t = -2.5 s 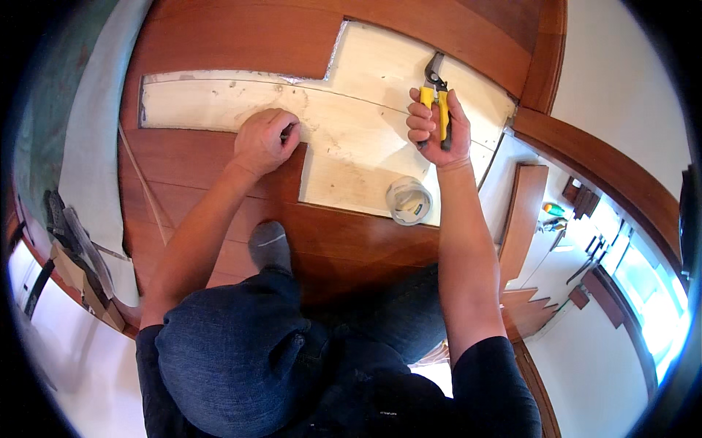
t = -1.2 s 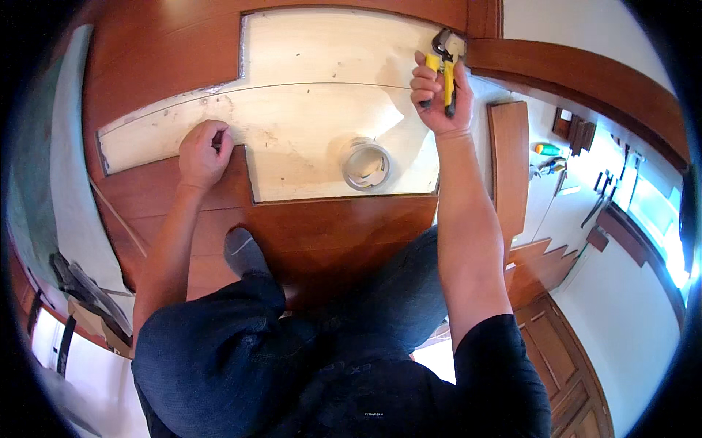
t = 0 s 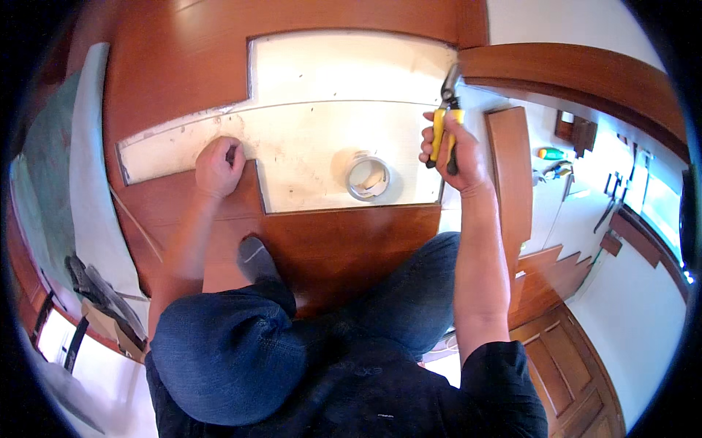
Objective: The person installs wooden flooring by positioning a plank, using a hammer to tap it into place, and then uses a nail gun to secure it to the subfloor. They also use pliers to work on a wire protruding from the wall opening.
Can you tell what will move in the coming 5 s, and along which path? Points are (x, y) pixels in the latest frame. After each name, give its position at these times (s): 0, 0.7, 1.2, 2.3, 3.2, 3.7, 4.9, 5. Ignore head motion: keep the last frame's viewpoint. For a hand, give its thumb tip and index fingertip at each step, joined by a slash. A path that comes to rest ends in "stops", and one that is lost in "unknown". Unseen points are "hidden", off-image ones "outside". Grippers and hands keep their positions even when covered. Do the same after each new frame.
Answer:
yellow-and-black tin snips: (449, 116) (450, 171) stops
blue-and-yellow combination pliers: (556, 171) (556, 171) (556, 171) (574, 200) (217, 160) (206, 142) (219, 133) (220, 126)
left hand: (239, 147)/(235, 147) (208, 184)/(201, 167) (212, 301)/(199, 285) (242, 349)/(238, 340) (238, 171)/(246, 160) (223, 184)/(233, 171) stops
right hand: (449, 114)/(424, 118) (479, 198)/(502, 187) (556, 183)/(567, 169) (568, 198)/(567, 201) (257, 162)/(254, 149) (253, 137)/(245, 132) (271, 128)/(265, 124) (272, 121)/(267, 117)

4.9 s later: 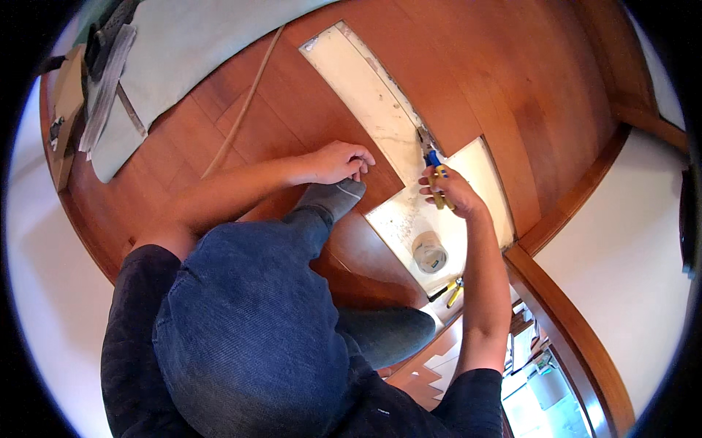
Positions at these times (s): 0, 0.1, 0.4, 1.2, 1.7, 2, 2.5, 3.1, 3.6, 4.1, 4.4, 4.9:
blue-and-yellow combination pliers: (433, 163) (438, 162) (436, 163) (420, 157) (429, 162) (431, 159) (394, 161) (403, 172) (422, 159) (423, 155) (422, 154) (422, 149)
left hand: (358, 163)/(369, 163) (358, 163)/(369, 163) (356, 163)/(367, 164) (362, 162)/(370, 161) (353, 161)/(363, 162) (353, 161)/(363, 162) (354, 161)/(364, 162) (385, 141)/(391, 149) (355, 136)/(363, 146) stops
right hand: (433, 186)/(426, 174) (438, 183)/(432, 173) (438, 185)/(433, 178) (412, 175)/(415, 169) (429, 183)/(424, 174) (431, 181)/(428, 173) (404, 178)/(402, 165) (417, 195)/(417, 183) (422, 184)/(415, 169) (426, 177)/(419, 164) (423, 177)/(421, 166) (421, 164)/(423, 164)

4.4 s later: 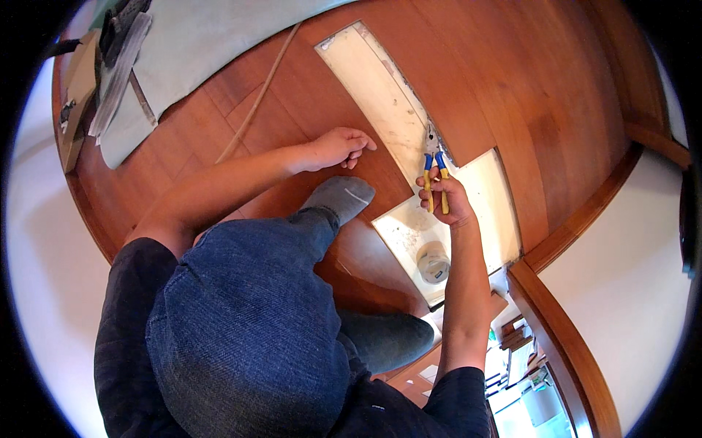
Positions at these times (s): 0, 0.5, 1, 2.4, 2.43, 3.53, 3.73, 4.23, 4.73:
blue-and-yellow combination pliers: (434, 163) (434, 157) (431, 156) (430, 158) (430, 158) (390, 145) (390, 106) (382, 86) (383, 80)
left hand: (365, 140)/(372, 151) (367, 137)/(373, 148) (367, 137)/(373, 147) (364, 136)/(373, 145) (365, 136)/(373, 145) (353, 97)/(362, 106) (331, 75)/(340, 86) (333, 85)/(340, 96) (330, 84)/(339, 94)
right hand: (433, 186)/(432, 175) (433, 172)/(434, 173) (433, 178)/(436, 170) (426, 176)/(432, 175) (426, 175)/(433, 175) (400, 171)/(397, 148) (388, 139)/(378, 116) (386, 109)/(376, 94) (378, 99)/(377, 98)

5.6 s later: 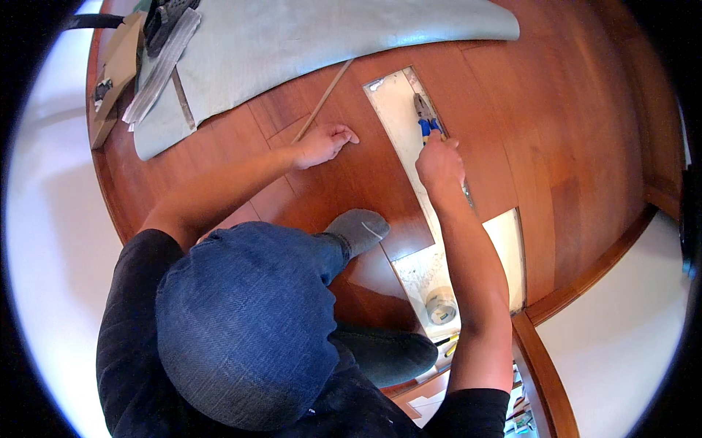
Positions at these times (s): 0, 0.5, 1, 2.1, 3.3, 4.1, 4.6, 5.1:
blue-and-yellow combination pliers: (429, 127) (381, 161) (420, 132) (401, 116) (421, 126) (399, 107) (399, 100) (394, 108)
left hand: (352, 134)/(357, 144) (375, 117)/(377, 129) (356, 106)/(362, 119) (358, 112)/(363, 122) (358, 115)/(362, 128) (352, 115)/(351, 126) (351, 114)/(351, 125) (354, 116)/(361, 125)
right hand: (433, 149)/(439, 140) (397, 181)/(399, 172) (414, 155)/(409, 135) (392, 130)/(398, 114) (419, 144)/(422, 143) (388, 115)/(397, 104) (396, 96)/(400, 93) (375, 113)/(383, 110)

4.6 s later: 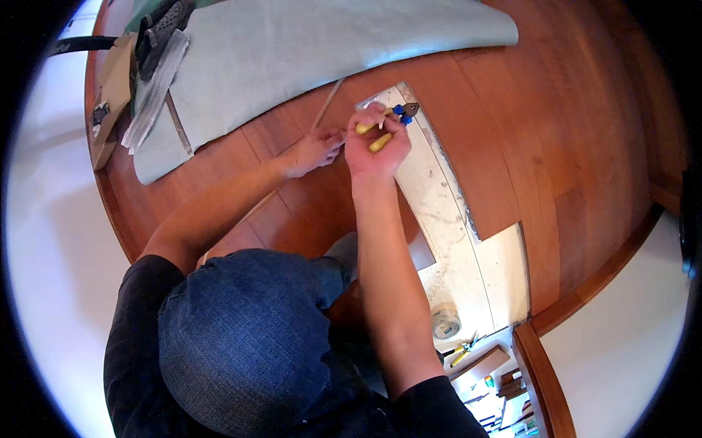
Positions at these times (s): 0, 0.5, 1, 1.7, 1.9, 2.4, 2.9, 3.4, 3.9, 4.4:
blue-and-yellow combination pliers: (393, 120) (389, 127) (373, 149) (420, 145) (421, 146) (422, 142) (416, 144) (426, 138) (425, 137) (391, 193)
left hand: (347, 134)/(347, 146) (350, 136)/(358, 145) (348, 136)/(355, 147) (353, 143)/(360, 147) (354, 146)/(362, 147) (352, 146)/(359, 148) (351, 146)/(357, 149) (352, 146)/(359, 148) (353, 144)/(359, 148) (377, 147)/(381, 161)
right hand: (390, 117)/(394, 113) (370, 134)/(379, 130) (352, 167)/(358, 162) (418, 173)/(409, 157) (418, 179)/(410, 159) (418, 165)/(412, 153) (406, 168)/(408, 161) (422, 162)/(420, 160) (430, 155)/(436, 155) (403, 216)/(408, 211)

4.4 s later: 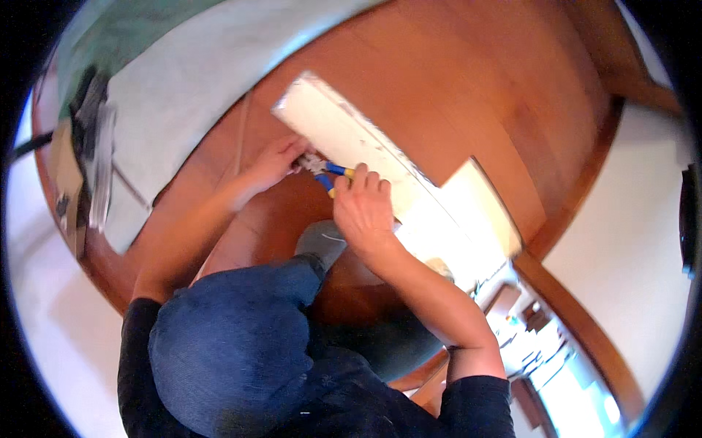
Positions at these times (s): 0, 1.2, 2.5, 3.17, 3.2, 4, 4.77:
blue-and-yellow combination pliers: (330, 176) (459, 206) (457, 186) (452, 206) (440, 213) (480, 225) (483, 227)
left hand: (305, 139)/(314, 150) (326, 166)/(336, 155) (326, 193)/(333, 190) (367, 204)/(373, 205) (370, 203)/(376, 205) (356, 212)/(360, 220) (343, 217)/(348, 224)
right hand: (349, 193)/(353, 187) (447, 221)/(450, 210) (447, 201)/(448, 197) (443, 228)/(451, 219) (434, 238)/(441, 227) (468, 240)/(474, 223) (474, 238)/(479, 233)

